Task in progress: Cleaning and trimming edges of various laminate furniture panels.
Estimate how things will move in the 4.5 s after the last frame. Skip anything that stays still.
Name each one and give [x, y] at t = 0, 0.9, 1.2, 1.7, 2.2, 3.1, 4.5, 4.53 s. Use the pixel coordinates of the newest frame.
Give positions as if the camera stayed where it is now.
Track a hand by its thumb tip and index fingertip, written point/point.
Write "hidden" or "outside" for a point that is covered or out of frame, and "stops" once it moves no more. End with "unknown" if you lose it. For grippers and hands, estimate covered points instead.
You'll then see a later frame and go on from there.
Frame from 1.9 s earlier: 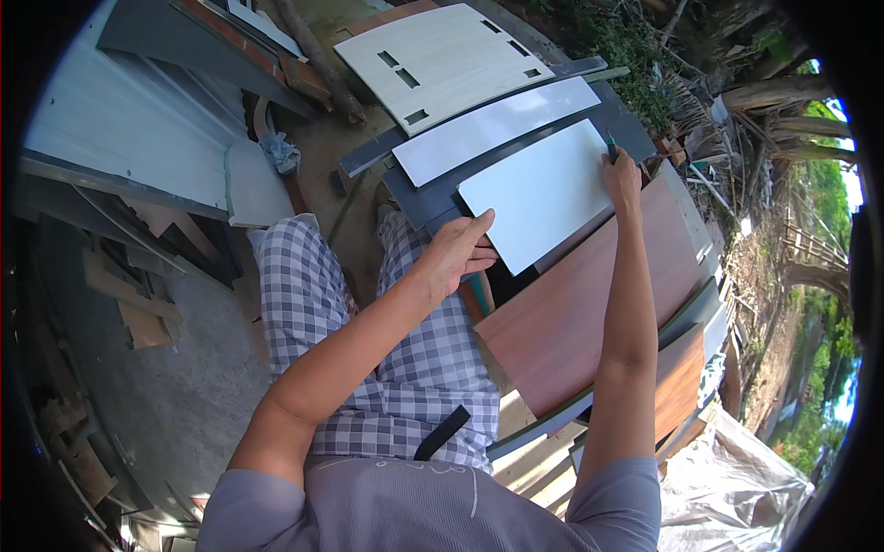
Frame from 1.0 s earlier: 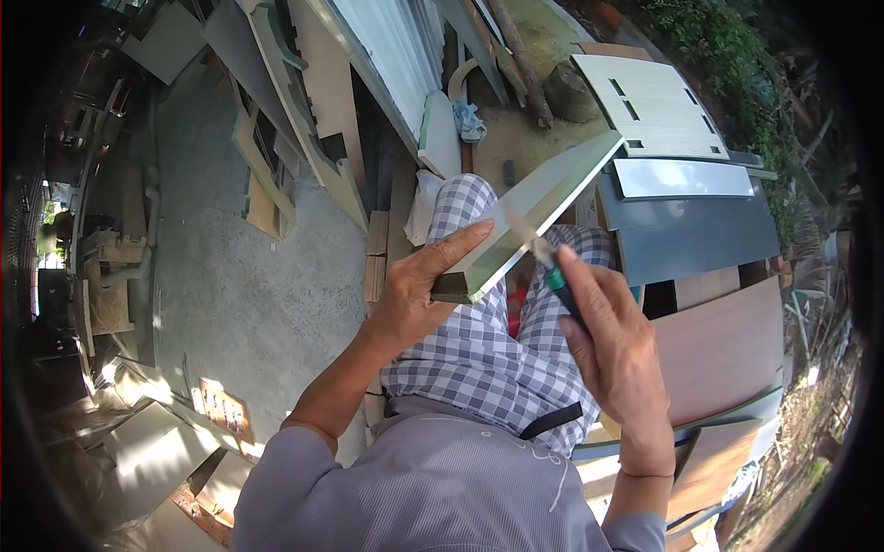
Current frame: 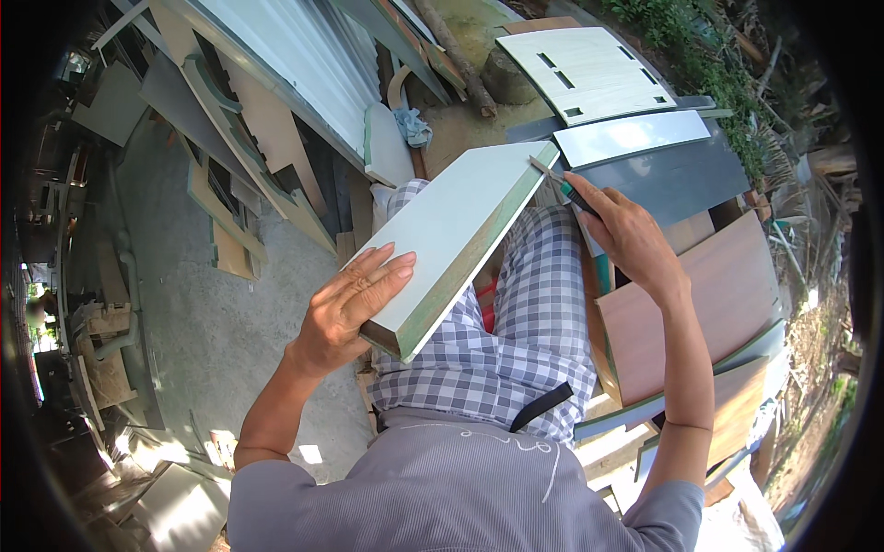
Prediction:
wide white laminate panel: [453, 235] [395, 181] [382, 184] [382, 185] [383, 185] [368, 177] [431, 162] [433, 155]
green and black utility knife: [568, 189] [564, 128] [495, 93] [487, 95] [492, 108] [497, 161] [542, 199] [542, 212]
left hand: [405, 319]/[412, 272] [296, 264]/[307, 236] [296, 266]/[300, 235] unknown
right hand: [589, 214]/[573, 171] [567, 159]/[571, 122] [495, 125]/[514, 91] [482, 128]/[505, 95] [489, 138]/[512, 105] [496, 185]/[514, 158] [522, 208]/[526, 192] [528, 220]/[537, 199]

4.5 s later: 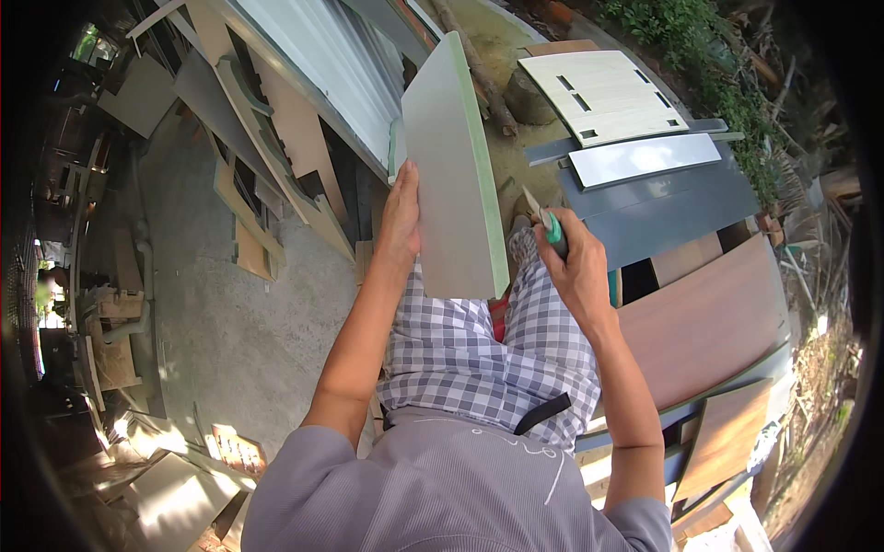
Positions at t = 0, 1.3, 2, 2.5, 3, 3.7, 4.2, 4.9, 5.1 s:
wide white laminate panel: [453, 171] [476, 199] [529, 156] [494, 170] [456, 208] [765, 429] [745, 452] [748, 438] [748, 438]
green and black utility knife: [551, 228] [621, 185] [530, 245] [590, 139] [633, 183] [716, 465] [699, 509] [739, 475] [735, 441]
left hand: [411, 165]/[432, 159] [426, 190]/[443, 185] [484, 184]/[506, 184] [474, 204]/[497, 199] [451, 210]/[482, 215] [709, 377]/[697, 348] [542, 245]/[547, 254] [587, 196]/[570, 150] [591, 196]/[578, 150]
right hand: [537, 235]/[547, 215] [609, 195]/[610, 185] [527, 266]/[537, 227] [574, 172]/[593, 142] [627, 160]/[610, 179] [714, 453]/[706, 441] [723, 494]/[719, 486] [742, 462]/[736, 465] [735, 428]/[730, 427]

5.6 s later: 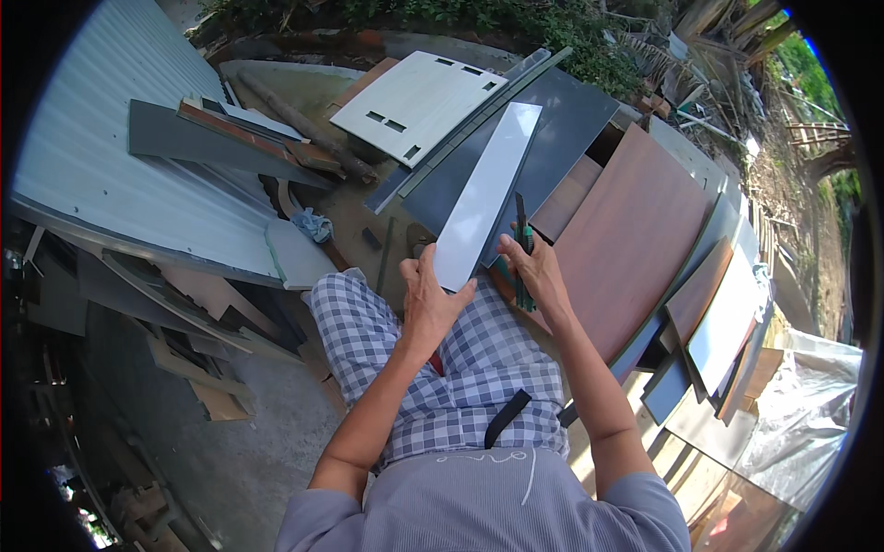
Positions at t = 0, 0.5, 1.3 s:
green and black utility knife: [524, 246] [491, 264] [443, 322]
narrow white laminate strip: [486, 193] [466, 232] [398, 213]
left hand: [472, 286]/[433, 243] [447, 263]/[442, 257] [380, 231]/[402, 229]
right hand: [505, 238]/[509, 237] [469, 271]/[496, 238] [451, 320]/[439, 309]

